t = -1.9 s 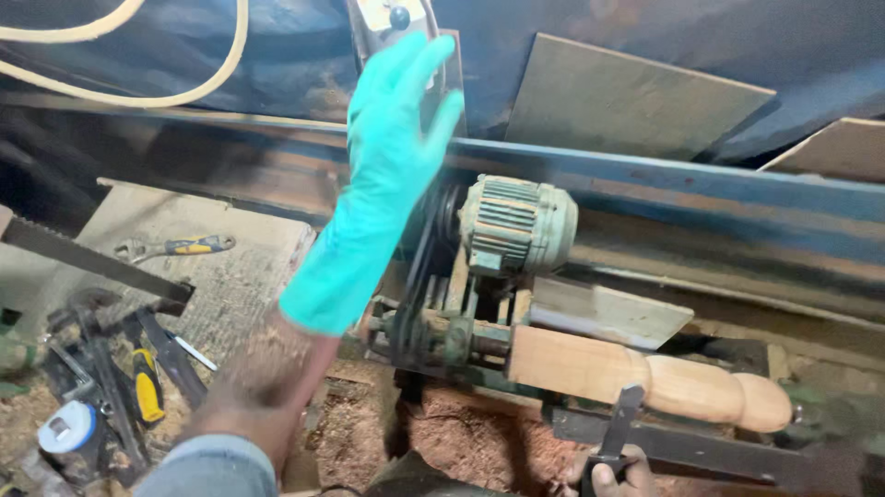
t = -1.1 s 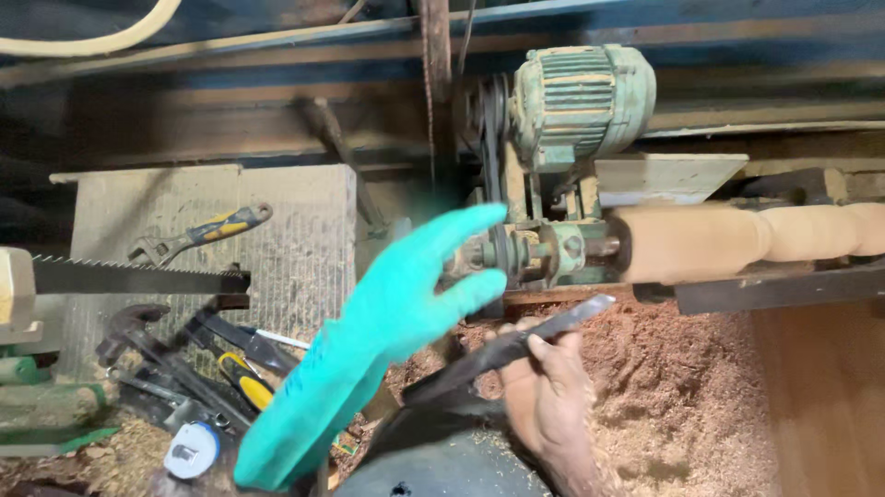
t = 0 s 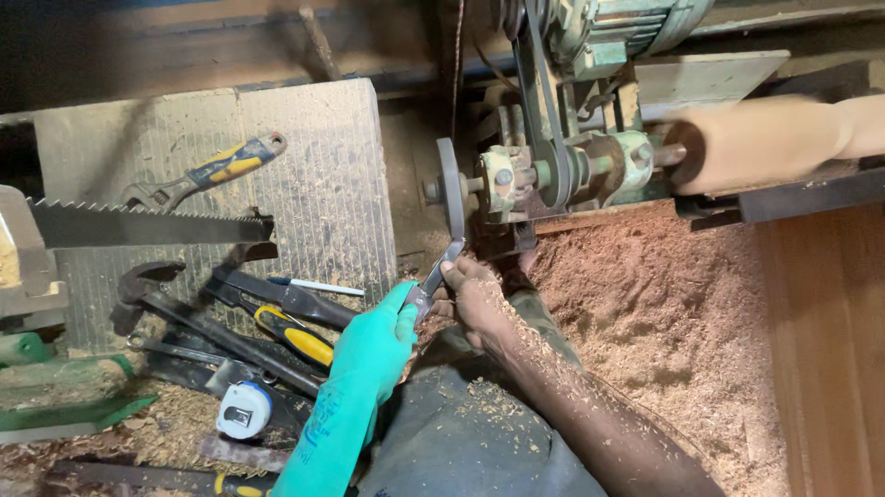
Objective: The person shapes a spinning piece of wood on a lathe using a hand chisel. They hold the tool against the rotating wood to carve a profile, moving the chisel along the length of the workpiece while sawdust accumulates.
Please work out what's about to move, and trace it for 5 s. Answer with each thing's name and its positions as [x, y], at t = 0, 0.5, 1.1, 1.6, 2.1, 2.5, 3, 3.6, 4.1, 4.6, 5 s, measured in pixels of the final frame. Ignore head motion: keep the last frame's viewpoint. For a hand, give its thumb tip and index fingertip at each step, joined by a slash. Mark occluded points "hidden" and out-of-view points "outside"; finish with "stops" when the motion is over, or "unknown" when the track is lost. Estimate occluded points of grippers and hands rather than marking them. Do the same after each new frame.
dark metal hand chisel: [419, 300] [423, 301] [422, 297] [419, 296] [416, 308] [428, 306] [428, 305] [503, 277] [661, 265] [877, 251] outside
left hand: [414, 308]/[410, 285] [417, 307]/[414, 284] [417, 309]/[415, 289] [413, 304]/[410, 280] [413, 338]/[410, 289] [424, 346]/[417, 284] [424, 341]/[417, 287] [456, 304]/[474, 232] [604, 287]/[643, 215] outside outside
right hand: [445, 264]/[434, 273] [450, 265]/[440, 276] [450, 264]/[443, 276] [447, 262]/[437, 275] [451, 269]/[435, 264] [453, 262]/[440, 260] [451, 263]/[438, 264] [519, 281]/[515, 243] [694, 270]/[712, 222] outside outside/[870, 272]

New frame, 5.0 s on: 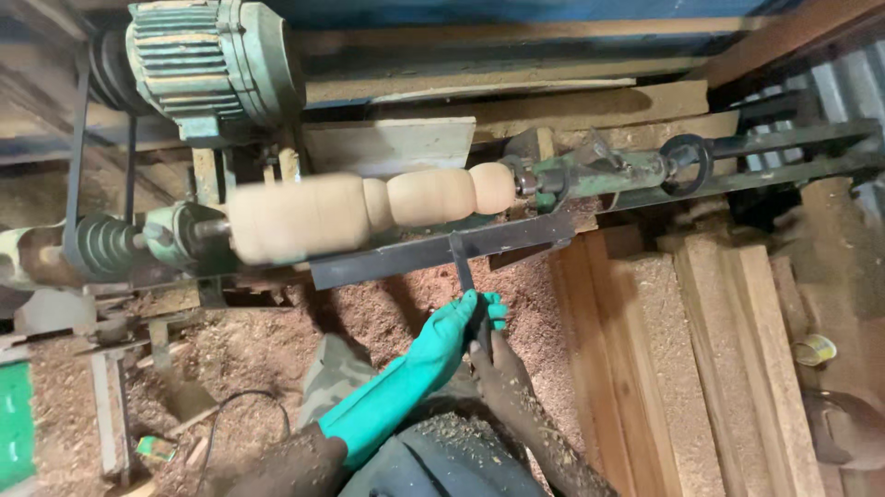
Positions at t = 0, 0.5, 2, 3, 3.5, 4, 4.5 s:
dark metal hand chisel: [476, 315] [493, 300] [488, 296] [498, 295] [504, 292] [517, 280] [490, 301]
left hand: [470, 295]/[495, 299] [487, 258]/[505, 263] [479, 248]/[500, 266] [488, 253]/[505, 263] [487, 251]/[509, 274] [489, 248]/[508, 256] [486, 253]/[504, 264]
right hand: [473, 342]/[470, 340] [497, 324]/[494, 322] [490, 307]/[483, 320] [503, 315]/[494, 321] [510, 309]/[501, 317] [530, 297]/[524, 308] [493, 321]/[490, 327]

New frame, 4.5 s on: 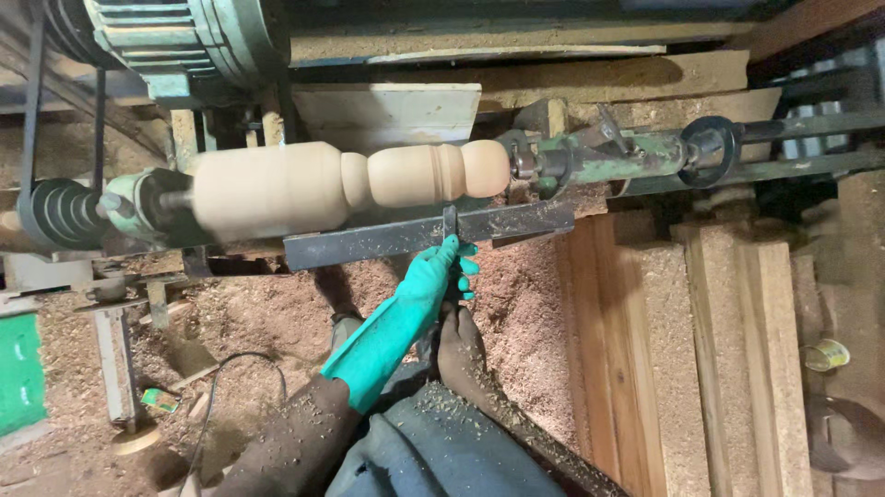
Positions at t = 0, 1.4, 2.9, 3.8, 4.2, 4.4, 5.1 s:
dark metal hand chisel: [451, 290] [455, 290] [458, 288] [471, 277] [463, 278] [460, 282] [448, 286]
left hand: [453, 238]/[472, 252] [449, 237]/[473, 250] [451, 234]/[474, 252] [443, 232]/[470, 249] [434, 231]/[464, 248] stops
right hand: [450, 311]/[449, 315] [455, 316]/[454, 309] [463, 314]/[463, 309] [480, 293]/[476, 301] [470, 293]/[461, 301] [462, 294]/[456, 312] [450, 302]/[443, 314]

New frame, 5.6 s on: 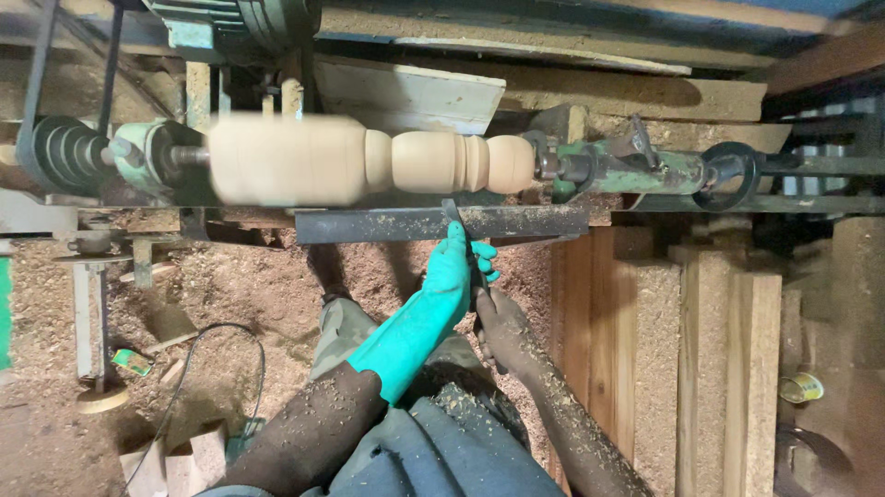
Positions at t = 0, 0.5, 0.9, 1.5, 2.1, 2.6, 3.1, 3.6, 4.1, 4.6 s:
dark metal hand chisel: [477, 277] [466, 276] [464, 279] [483, 280] [457, 284] [459, 283] [481, 283] [460, 285] [461, 288] [467, 287]
right hand: [480, 292]/[472, 303] [470, 292]/[461, 310] [458, 297]/[450, 298] [490, 296]/[480, 312] [460, 292]/[443, 309] [458, 296]/[448, 297] [491, 296]/[483, 307] [463, 297]/[447, 308] [464, 303]/[451, 312] [473, 307]/[459, 321]

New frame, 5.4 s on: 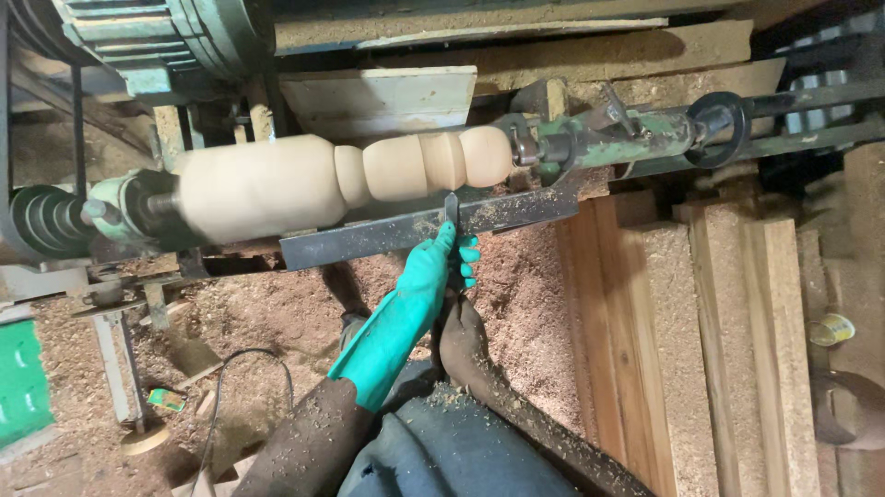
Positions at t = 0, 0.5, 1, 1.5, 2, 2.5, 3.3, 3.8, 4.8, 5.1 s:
dark metal hand chisel: [451, 276] [453, 274] [454, 272] [457, 269] [467, 264] [464, 269] [462, 266] [451, 272] stops
right hand: [453, 297]/[448, 297] [452, 288]/[444, 296] [457, 295]/[451, 297] [463, 287]/[454, 296] [473, 272]/[463, 291] [475, 288]/[470, 302] [467, 285]/[462, 303] [448, 302]/[446, 291] [453, 302]/[447, 305] [450, 303]/[450, 301]

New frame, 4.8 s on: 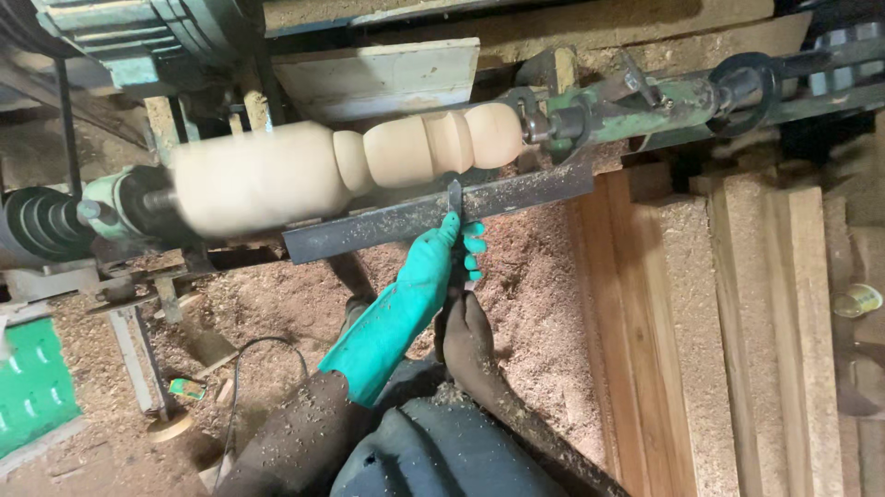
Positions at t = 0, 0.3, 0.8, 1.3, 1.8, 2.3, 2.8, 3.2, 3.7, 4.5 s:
dark metal hand chisel: [455, 269] [454, 267] [455, 264] [453, 263] [453, 262] [452, 260] [455, 261] [459, 257] [477, 256] [455, 260]
right hand: [457, 293]/[452, 295] [453, 294]/[455, 291] [453, 283]/[446, 286] [453, 284]/[450, 280] [451, 282]/[445, 284] [451, 279]/[445, 291] [457, 288]/[454, 287] [462, 278]/[450, 288] [482, 270]/[475, 285] [456, 282]/[446, 300]

